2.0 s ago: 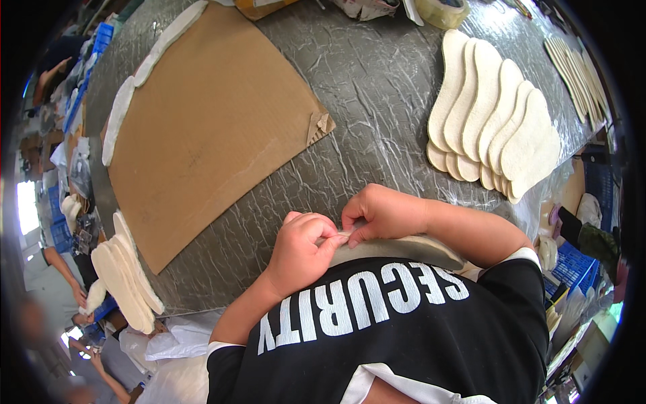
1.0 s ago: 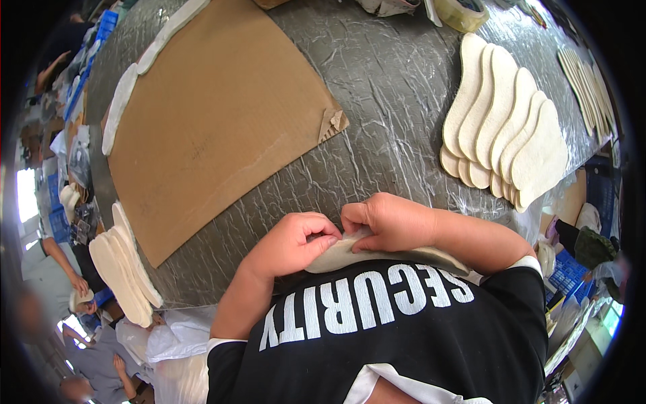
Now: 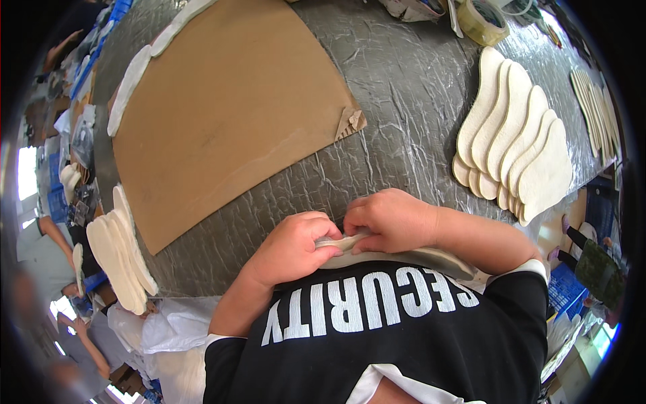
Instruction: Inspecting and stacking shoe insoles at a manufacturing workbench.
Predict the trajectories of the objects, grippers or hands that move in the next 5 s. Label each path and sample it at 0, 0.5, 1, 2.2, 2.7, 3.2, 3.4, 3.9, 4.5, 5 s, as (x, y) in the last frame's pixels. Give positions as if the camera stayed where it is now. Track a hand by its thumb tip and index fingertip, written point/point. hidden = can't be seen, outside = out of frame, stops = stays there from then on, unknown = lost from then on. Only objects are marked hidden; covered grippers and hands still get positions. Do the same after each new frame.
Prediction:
cream insole with white fleece lining attached: (384, 256) (382, 254) (391, 251) (388, 210) (101, 226) (111, 215) (103, 235) (105, 269) stops
cream felt insole: (546, 172) (546, 172) (546, 172) (546, 172) (546, 172) (546, 172) (546, 172) (542, 159) (585, 199) (323, 246)
left hand: (335, 255)/(335, 240) (331, 258)/(324, 240) (325, 232)/(326, 242) (362, 234)/(352, 193) (115, 274)/(112, 266) (100, 260)/(102, 263) (100, 223)/(94, 218) (474, 203)/(497, 185) (485, 185)/(493, 143) (217, 204)/(225, 202)
right hand: (361, 245)/(359, 236) (351, 243)/(350, 234) (346, 247)/(346, 237) (399, 257)/(409, 183) (398, 206)/(395, 172) (459, 154)/(481, 135) (485, 165)/(509, 149) (521, 168)/(521, 169) (471, 251)/(488, 239) (367, 196)/(367, 171)

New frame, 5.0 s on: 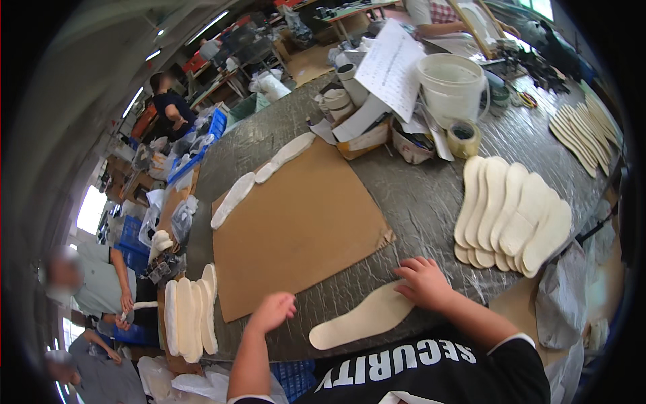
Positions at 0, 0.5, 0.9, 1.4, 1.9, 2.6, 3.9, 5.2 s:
cream felt insole: (365, 317) (371, 306) (371, 306) (360, 327) (309, 351) (317, 327) (389, 293) (390, 293)
white fleece insole liner: (285, 156) (283, 154) (282, 210) (297, 313) (297, 313) (360, 300) (426, 299) (426, 299)
left hand: (292, 296)/(296, 298) (254, 182)/(256, 183) (272, 248)/(275, 243) (252, 357)/(247, 343) (297, 380)/(324, 346) (307, 370)/(302, 322) (388, 326)/(384, 281) (391, 325)/(386, 282)
right hand: (400, 291)/(398, 273) (419, 282)/(421, 279) (416, 279)/(418, 277) (417, 305)/(417, 290) (341, 307)/(338, 294) (415, 304)/(414, 307) (440, 302)/(441, 288) (438, 302)/(440, 287)

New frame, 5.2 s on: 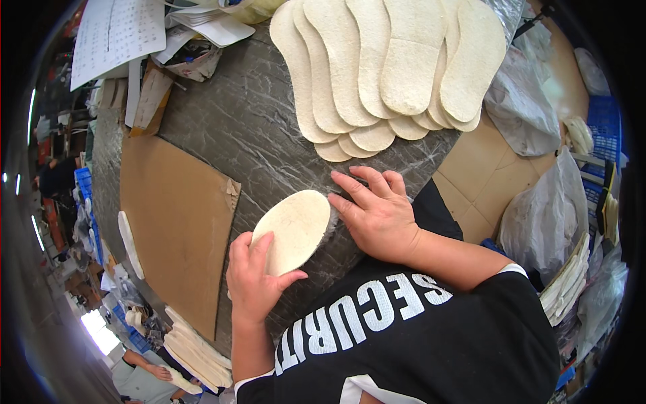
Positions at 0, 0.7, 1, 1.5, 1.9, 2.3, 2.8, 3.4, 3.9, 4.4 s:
cream felt insole: (286, 237) (288, 234) (288, 234) (287, 240) (292, 257) (294, 255) (299, 261) (304, 260) (300, 261) (296, 257)
white fleece insole liner: (328, 224) (328, 224) (328, 224) (328, 224) (274, 247) (282, 240) (289, 236) (289, 243) (284, 239) (267, 262)
left hand: (307, 278)/(267, 237) (307, 273)/(271, 234) (305, 270)/(270, 232) (311, 273)/(273, 231) (276, 283)/(264, 273) (274, 271)/(269, 267) (281, 265)/(283, 263) (285, 271)/(290, 266) (285, 264)/(290, 259) (255, 273)/(259, 266)
right hand: (348, 215)/(335, 199) (348, 216)/(336, 198) (346, 220)/(332, 195) (326, 264)/(267, 221) (343, 264)/(280, 226) (340, 262)/(286, 234) (340, 263)/(290, 244) (349, 263)/(298, 219) (338, 266)/(285, 229) (326, 269)/(274, 258)

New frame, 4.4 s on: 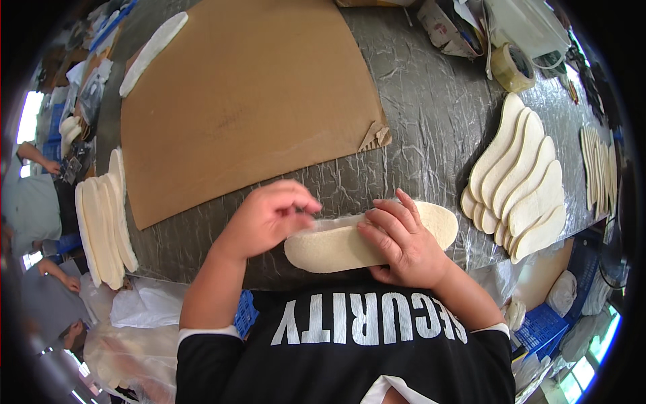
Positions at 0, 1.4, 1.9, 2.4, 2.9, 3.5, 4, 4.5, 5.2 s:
cream felt insole: (368, 240) (358, 234) (379, 237) (346, 229) (357, 223) (357, 219) (358, 224) (366, 212) (349, 239)
white fleece insole liner: (338, 221) (315, 227) (342, 231) (311, 219) (316, 224) (315, 201) (314, 203) (315, 200) (310, 223)
left hand: (316, 220)/(318, 215) (279, 252)/(278, 237) (278, 249)/(270, 247) (278, 246)/(277, 241) (301, 225)/(300, 225) (303, 212)/(305, 206) (290, 200)/(298, 197) (288, 189)/(296, 191) (272, 221)/(284, 221)
right hand: (375, 268)/(357, 226) (332, 277)/(303, 230) (354, 305)/(363, 261) (323, 267)/(296, 219) (342, 244)/(318, 199) (325, 237)/(309, 184) (314, 234)/(306, 176) (321, 223)/(317, 164) (314, 258)/(313, 196)

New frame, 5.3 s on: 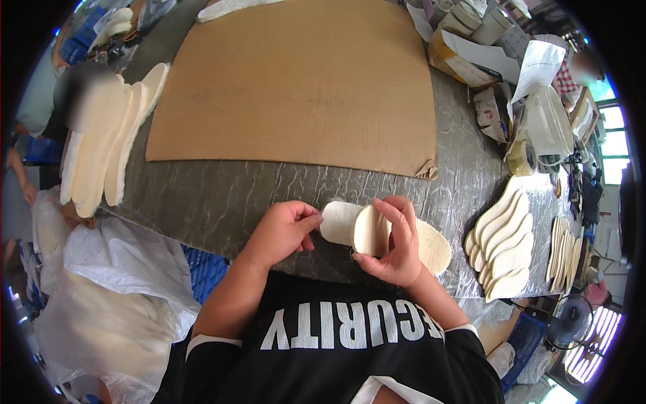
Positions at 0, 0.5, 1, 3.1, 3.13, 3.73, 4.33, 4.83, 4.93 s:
cream felt insole: (399, 240) (390, 236) (390, 233) (389, 233) (389, 233) (390, 230) (390, 232) (394, 235) (395, 236)
white fleece insole liner: (341, 223) (340, 223) (342, 220) (344, 217) (344, 217) (346, 210) (350, 211) (354, 216) (355, 215)
left hand: (319, 217)/(320, 222) (329, 218)/(331, 228) (334, 221)/(332, 229) (337, 209)/(341, 218) (337, 209)/(341, 218) (339, 206)/(343, 215) (337, 220)/(334, 229) (330, 223)/(330, 233) (330, 223)/(330, 233)
right hand: (352, 256)/(377, 201) (349, 257)/(362, 204) (351, 256)/(366, 203) unknown

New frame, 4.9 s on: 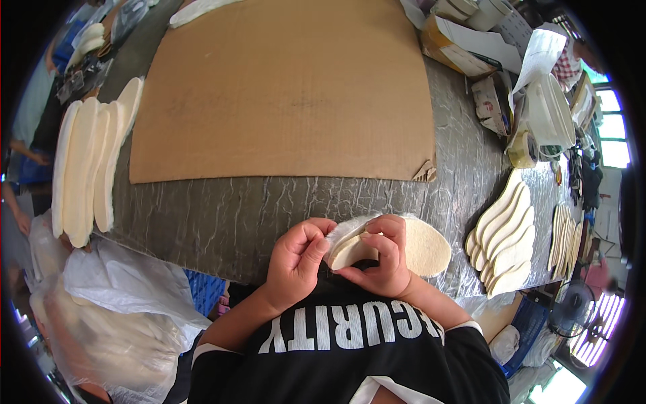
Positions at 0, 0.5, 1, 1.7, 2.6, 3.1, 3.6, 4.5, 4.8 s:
cream felt insole: (392, 247) (392, 245) (389, 244) (389, 243) (371, 247) (368, 275) (368, 277) (368, 272) (370, 269)
white fleece insole liner: (349, 227) (351, 226) (352, 227) (352, 227) (323, 241) (336, 252) (335, 257) (331, 270) (333, 261)
left hand: (323, 240)/(324, 248) (327, 245)/(324, 251) (335, 238)/(333, 249) (333, 237)/(330, 249) (324, 265)/(313, 241) (326, 269)/(323, 258) (328, 269)/(321, 261) (321, 271)/(318, 266) (322, 271)/(318, 263)
right hand: (336, 269)/(363, 238) (335, 265)/(358, 238) (338, 266)/(346, 247) (335, 266)/(349, 246) (348, 253)/(348, 235) (349, 256)/(349, 255) (345, 252)/(346, 256) (348, 286)/(348, 274) (347, 279)/(352, 264)

